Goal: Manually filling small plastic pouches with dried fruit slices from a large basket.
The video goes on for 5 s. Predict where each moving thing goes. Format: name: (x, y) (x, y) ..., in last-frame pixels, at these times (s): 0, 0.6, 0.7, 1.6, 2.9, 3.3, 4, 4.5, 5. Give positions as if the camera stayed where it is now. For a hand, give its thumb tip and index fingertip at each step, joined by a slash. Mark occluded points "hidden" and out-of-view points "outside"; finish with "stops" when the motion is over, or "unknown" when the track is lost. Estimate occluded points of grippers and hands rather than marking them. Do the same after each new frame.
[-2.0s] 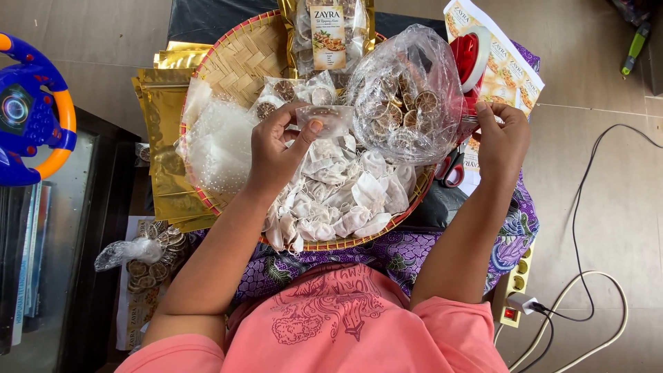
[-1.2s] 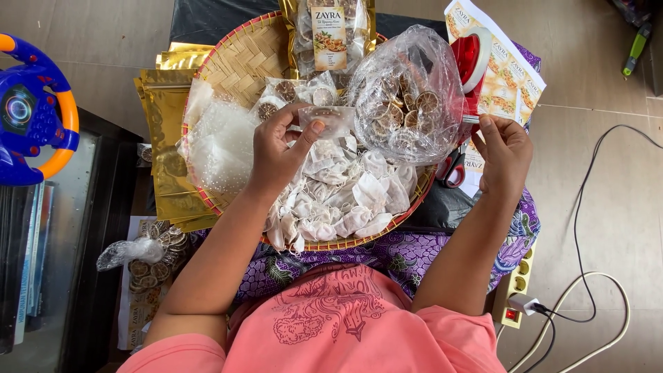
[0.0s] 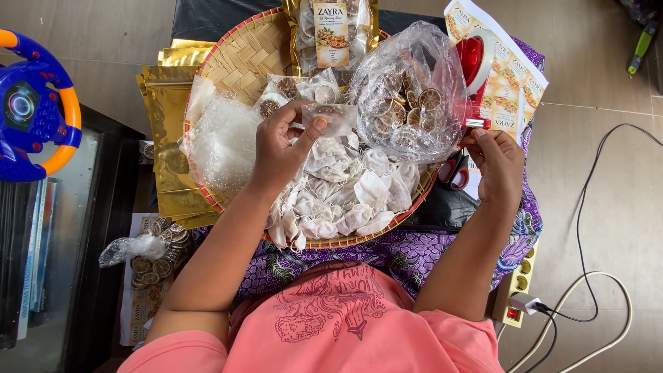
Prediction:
clear pouch with citrus slice: (330, 118) (330, 118) (329, 119) (333, 117) (333, 127) (326, 123) (330, 137) (343, 110) (332, 126)
left hand: (320, 121)/(316, 111) (320, 121)/(316, 111) (320, 121)/(316, 111) (318, 122)/(316, 109) (322, 129)/(321, 119) (311, 120)/(304, 112) (323, 133)/(320, 101) (308, 121)/(296, 83) (320, 128)/(317, 103)
right hand: (481, 131)/(475, 133) (471, 131)/(470, 132) (475, 129)/(473, 131) (323, 136)/(356, 90) (333, 127)/(348, 136) (337, 129)/(342, 122) (347, 128)/(352, 125) (365, 120)/(376, 116) (355, 120)/(363, 116)

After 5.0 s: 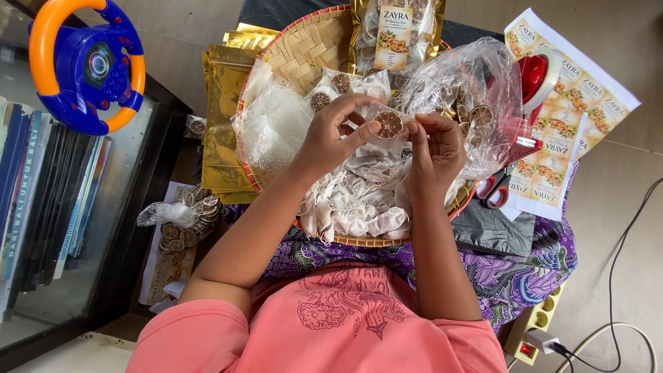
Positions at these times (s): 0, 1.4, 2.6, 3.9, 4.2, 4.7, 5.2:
clear pouch with citrus slice: (387, 124) (371, 88) stops
clear dotted plastic pouch: hidden hidden hidden (326, 117) (380, 121) (379, 135) (402, 126)
left hand: (378, 123)/(378, 99) (313, 98)/(316, 50) (288, 152)/(298, 123) (311, 92)/(319, 86) (362, 102)/(369, 95) (367, 112)/(362, 79) (386, 133)/(388, 140)
right hand: (413, 121)/(421, 119) (426, 121)/(432, 107) (434, 122)/(433, 110) (416, 124)/(423, 108) (378, 144)/(406, 120) (401, 132)/(400, 147) (412, 163)/(409, 122)

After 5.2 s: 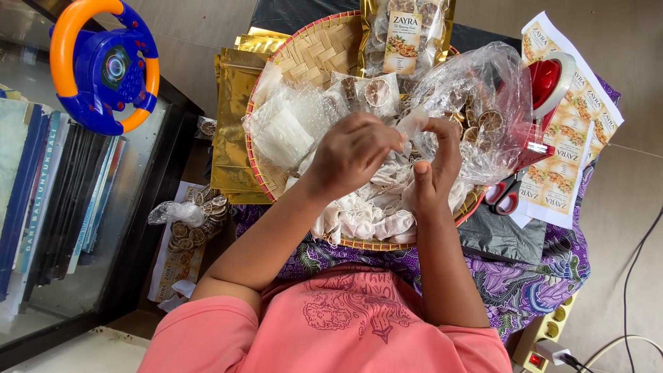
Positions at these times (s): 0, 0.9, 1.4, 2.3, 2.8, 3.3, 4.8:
clear dotted plastic pouch: (410, 130) (400, 149) (392, 154) (391, 153) (407, 127) (396, 123) (394, 114)
left hand: (393, 136)/(396, 144) (393, 138)/(400, 126) (389, 134)/(402, 125) (393, 144)/(406, 127) (392, 141)/(389, 93) (382, 127)/(374, 85) (368, 113)/(359, 83)
right hand: (419, 167)/(417, 126) (425, 132)/(427, 130) (408, 140)/(417, 130) (424, 133)/(426, 132) (449, 134)/(449, 128) (410, 144)/(425, 144) (435, 130)/(445, 104)

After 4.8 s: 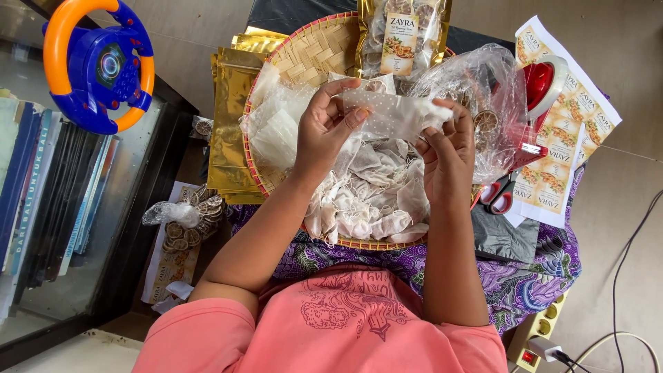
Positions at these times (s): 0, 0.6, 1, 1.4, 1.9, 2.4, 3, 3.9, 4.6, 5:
clear dotted plastic pouch: (392, 114) (392, 120) (395, 118) (398, 120) (396, 130) (387, 135) (380, 139) (388, 130) (387, 134) (382, 138)
white tea bag: (429, 117) (416, 124) (399, 122) (393, 126) (390, 137) (383, 143) (376, 149) (380, 140) (377, 145) (374, 149)
dried citrus slice: hidden hidden hidden hidden hidden hidden hidden hidden (463, 114) (412, 124)
left hand: (366, 113)/(357, 83) (372, 116)/(360, 84) (378, 122)/(370, 86) (389, 135)/(378, 85) (391, 144)/(389, 104) (382, 137)/(382, 122) (382, 134)/(382, 129) (379, 123)/(376, 121) (377, 126)/(375, 123) (380, 131)/(379, 130)
right hand: (432, 130)/(442, 104) (431, 135)/(433, 113) (409, 130)/(419, 126) (405, 130)/(408, 121) (403, 133)/(404, 129) (396, 132)/(404, 134) (404, 131)/(407, 128) (492, 131)/(489, 111) (481, 123)/(477, 116) (404, 140)/(424, 121)

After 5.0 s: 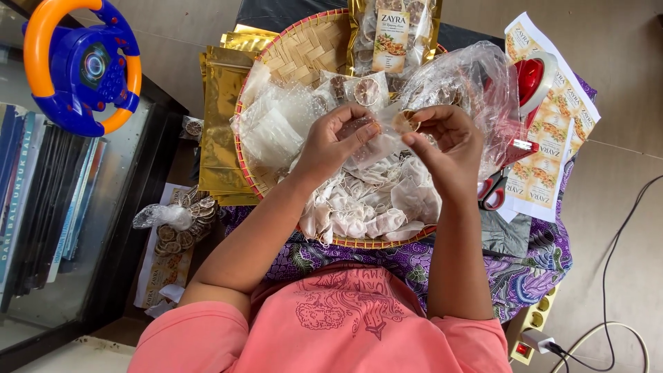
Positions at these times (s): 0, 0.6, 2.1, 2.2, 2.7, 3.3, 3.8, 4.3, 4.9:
clear dotted plastic pouch: (377, 137) (376, 128) (375, 122) (375, 125) (378, 131) stops
dried citrus slice: (406, 122) (391, 131) (377, 132) (379, 134) (379, 134) (377, 141) stops
left hand: (375, 130)/(373, 129) (372, 142)/(378, 109) (376, 138)/(369, 108) (378, 141)/(372, 112) (376, 130)/(366, 120) (368, 121)/(364, 121) (375, 130)/(371, 129) (370, 125)/(362, 125) (372, 127)/(365, 124)
right hand: (399, 138)/(418, 120) (391, 128)/(407, 116) (383, 130)/(398, 88) (387, 128)/(394, 94) (391, 126)/(413, 96) (385, 138)/(395, 124) (377, 147)/(390, 138) (390, 136)/(392, 125) (381, 141)/(388, 134)

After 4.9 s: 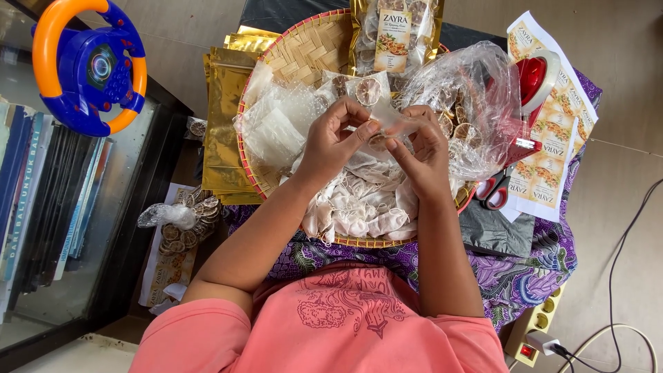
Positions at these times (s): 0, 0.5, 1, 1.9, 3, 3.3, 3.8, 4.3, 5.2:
clear dotted plastic pouch: (381, 133) (382, 131) (380, 128) (383, 133) (388, 122) (389, 111) (388, 126) stops
dried citrus slice: (379, 141) (379, 139) (378, 139) (384, 132) (392, 122) hidden hidden hidden hidden
left hand: (373, 124)/(366, 122) (372, 123)/(369, 120) (367, 117)/(365, 115) (367, 113)/(372, 113) (387, 128)/(388, 109) (381, 122)/(382, 101) (376, 123)/(385, 113) (381, 131)/(375, 119) (387, 128)/(380, 122)
right hand: (383, 139)/(389, 131) (383, 137)/(387, 129) (386, 134)/(392, 115) (398, 121)/(402, 115) (408, 124)/(427, 120) (395, 134)/(408, 113) (397, 126)/(405, 123) (448, 122)/(450, 110) (549, 128)/(537, 132)

